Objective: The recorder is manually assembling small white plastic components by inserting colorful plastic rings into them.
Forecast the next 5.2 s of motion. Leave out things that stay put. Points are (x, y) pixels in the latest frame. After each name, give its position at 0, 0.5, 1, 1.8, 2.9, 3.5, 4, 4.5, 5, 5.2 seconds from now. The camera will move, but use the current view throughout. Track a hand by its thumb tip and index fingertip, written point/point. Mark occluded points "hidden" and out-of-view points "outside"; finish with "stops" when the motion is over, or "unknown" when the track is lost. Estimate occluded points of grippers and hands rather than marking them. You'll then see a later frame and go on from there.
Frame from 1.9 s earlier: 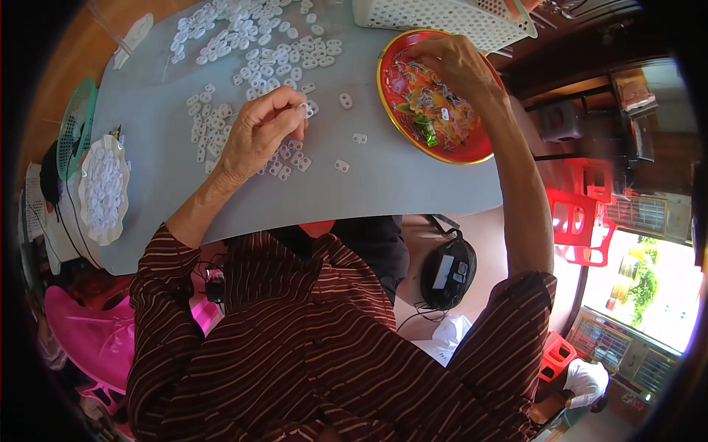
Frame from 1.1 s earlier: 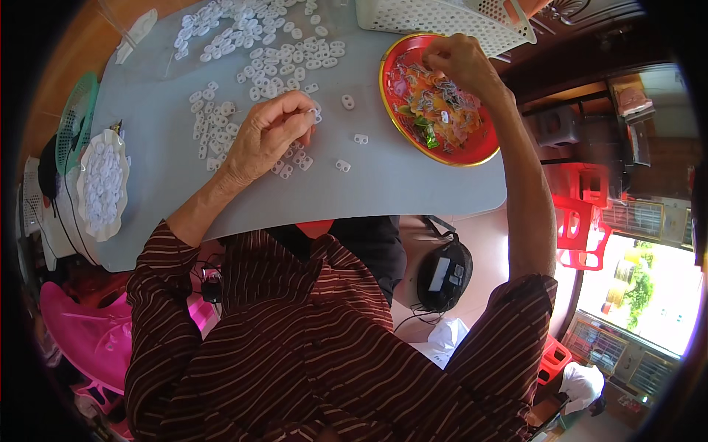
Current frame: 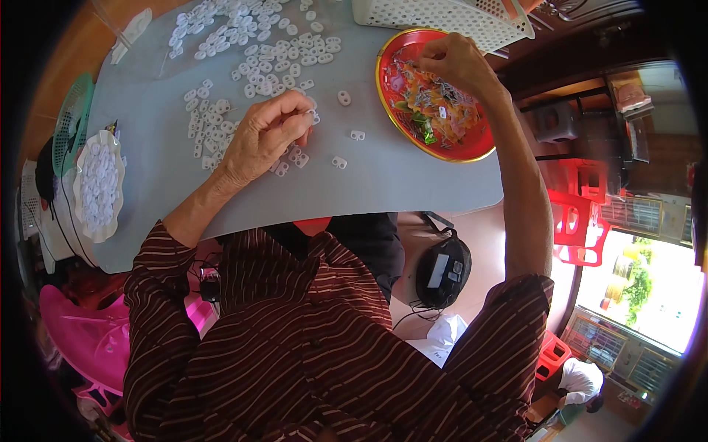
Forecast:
white plastic base piece: (311, 114) (315, 112) (310, 114) (326, 126) (333, 128) (335, 126) (338, 132) stops
left hand: (308, 120)/(310, 119) (311, 119)/(312, 119) (308, 118)/(307, 127) (317, 128)/(317, 131) (326, 134)/(326, 134) (322, 127)/(325, 131) (328, 135)/(333, 138) (331, 138)/(336, 143) (325, 114)/(328, 116) (337, 92)/(348, 84)
right hand: (424, 64)/(427, 63) (416, 66)/(431, 62) (389, 73)/(383, 67) (337, 120)/(344, 101) (340, 116)/(340, 124) (347, 111)/(339, 119) (348, 118)/(343, 131) (342, 119)/(342, 129) (349, 132)/(347, 130) (349, 134)/(346, 129)

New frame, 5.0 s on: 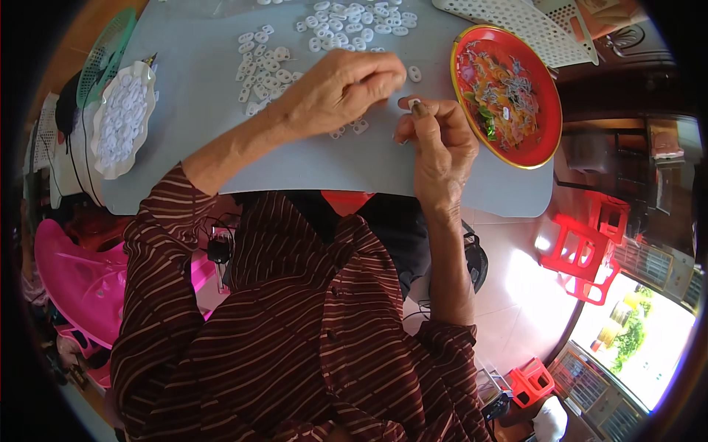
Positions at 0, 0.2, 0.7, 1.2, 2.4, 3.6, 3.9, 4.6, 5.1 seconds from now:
white plastic base piece: (414, 105) (408, 106) (421, 105) (426, 106) (408, 98) (414, 74) (406, 72) (388, 63) (383, 68)
white oval plastic cover: (415, 74) (415, 74) (425, 65) (422, 102) (412, 91) hidden hidden (398, 64) (398, 64)
left hand: (395, 84)/(395, 88) (406, 67)/(418, 62) (417, 71)/(412, 68) (414, 99)/(415, 100) (418, 78)/(417, 81) (384, 83)/(389, 76) (392, 77)/(395, 68) (382, 55)/(386, 64) (377, 57)/(380, 69)
right hand: (416, 109)/(414, 106) (416, 110)/(413, 105) (427, 109)/(426, 108) (435, 108)/(432, 107) (409, 110)/(423, 99) (427, 80)/(425, 66) (421, 75)/(418, 60) (394, 122)/(398, 119) (401, 112)/(407, 112)

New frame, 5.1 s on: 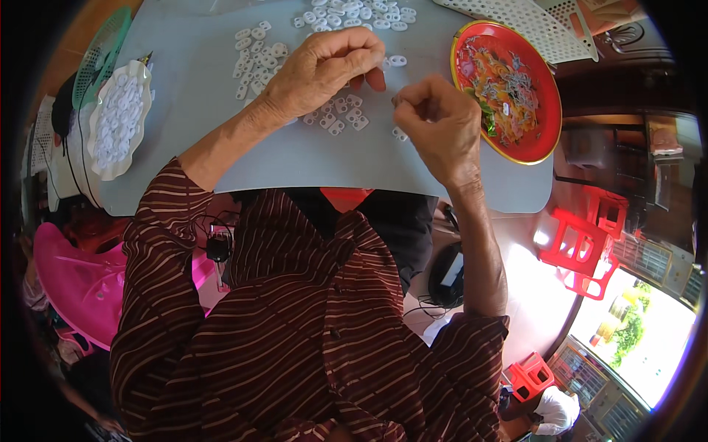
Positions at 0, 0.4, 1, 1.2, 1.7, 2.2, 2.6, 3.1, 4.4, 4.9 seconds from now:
white plastic base piece: (384, 64) (397, 92) (394, 96) (395, 96) (396, 96) (395, 96) (397, 101) (398, 98) (406, 93) (409, 86)
white oval plastic cover: (397, 61) (397, 61) (397, 61) (397, 61) (397, 61) (397, 61) (397, 61) (397, 61) hidden (411, 67)
left hand: (377, 53)/(380, 65) (392, 85)/(391, 94) (388, 91)/(389, 96) (386, 92)/(387, 92) (386, 91)/(390, 91) (391, 88)/(392, 92) (391, 90)/(392, 97) (391, 88)/(392, 97) (401, 65)/(397, 59) (407, 74)/(405, 74)
right hand: (402, 108)/(408, 108) (415, 89)/(411, 83) (408, 92)/(413, 76) (406, 93)/(413, 77) (408, 91)/(406, 90) (409, 88)/(403, 94) (406, 95)/(403, 99) (418, 85)/(405, 95) (410, 92)/(409, 91) (430, 85)/(420, 82)

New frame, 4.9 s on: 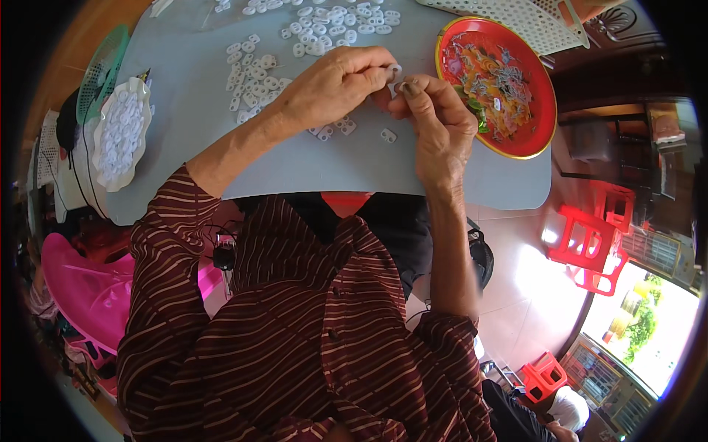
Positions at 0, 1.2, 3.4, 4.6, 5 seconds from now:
white oval plastic cover: (395, 70) (394, 85) (393, 90) stops
left hand: (391, 77)/(391, 77) (392, 79)/(371, 88) (383, 87)/(371, 96) stops
right hand: (414, 86)/(406, 84) (394, 99)/(401, 78) (383, 109)/(394, 80) (374, 113)/(390, 87) (373, 111)/(390, 89)

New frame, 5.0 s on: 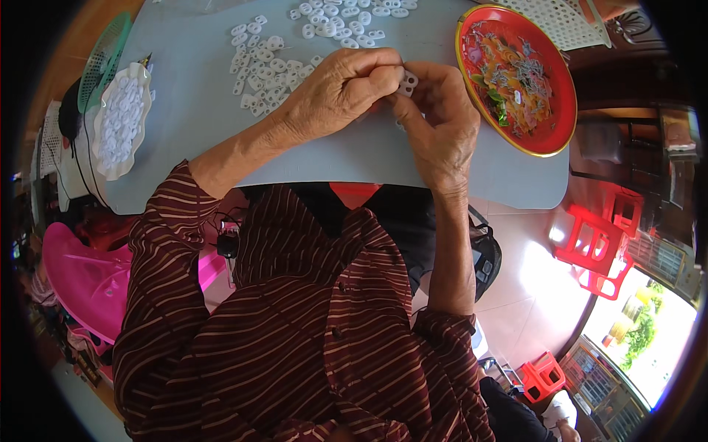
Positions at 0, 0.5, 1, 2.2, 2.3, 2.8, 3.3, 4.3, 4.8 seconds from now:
white plastic base piece: (407, 87) (411, 91) (410, 79) (432, 48) (428, 43) hidden hidden hidden hidden
white oval plastic cover: (409, 80) (414, 87) (411, 77) (432, 48) (428, 43) hidden hidden hidden hidden
white plastic base piece: hidden hidden hidden hidden hidden hidden hidden (390, 41) (380, 56)
left hand: (397, 75)/(388, 85) (402, 82)/(390, 91) (400, 75)/(391, 87) (363, 10)/(358, 45) (355, 5)/(355, 35) outside/(350, 26) (358, 3)/(358, 34) (383, 35)/(386, 47) (372, 40)/(379, 54)
right hand: (389, 97)/(407, 75) (395, 99)/(413, 82) (408, 87)/(414, 74) (443, 51)/(435, 39) (436, 48)/(429, 36) outside (393, 35)/(388, 29) (403, 33)/(401, 37) (465, 19)/(466, 27)

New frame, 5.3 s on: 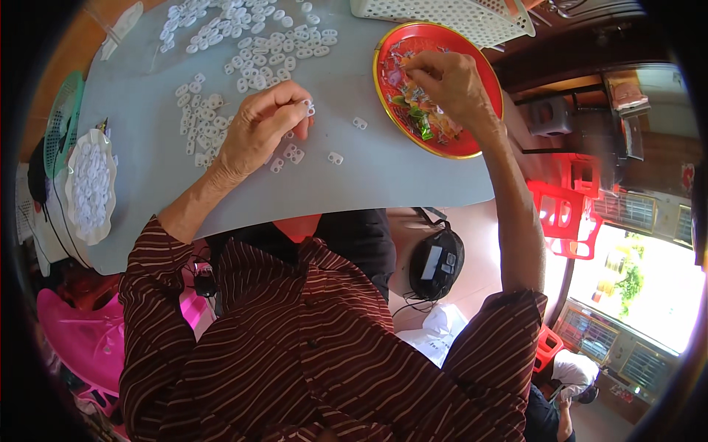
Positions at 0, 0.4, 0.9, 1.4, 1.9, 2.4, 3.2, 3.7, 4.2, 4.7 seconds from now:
white plastic base piece: (309, 108) (314, 113) (316, 113) (315, 109) (316, 109) (321, 110) (324, 114) (324, 107) hidden hidden
left hand: (301, 108)/(307, 116) (307, 113)/(310, 121) (311, 115)/(311, 123) (309, 109)/(310, 116) (309, 108)/(309, 113) (316, 112)/(317, 115) (316, 117)/(322, 123) (315, 109)/(322, 115) (298, 58)/(294, 57) (299, 76)/(300, 69)
right hand: (417, 72)/(414, 69) (396, 76)/(398, 73) (403, 72)/(402, 65) (338, 103)/(338, 91) (327, 102)/(330, 86) (329, 105)/(329, 106) (333, 104)/(333, 107) (328, 107)/(330, 109) stops

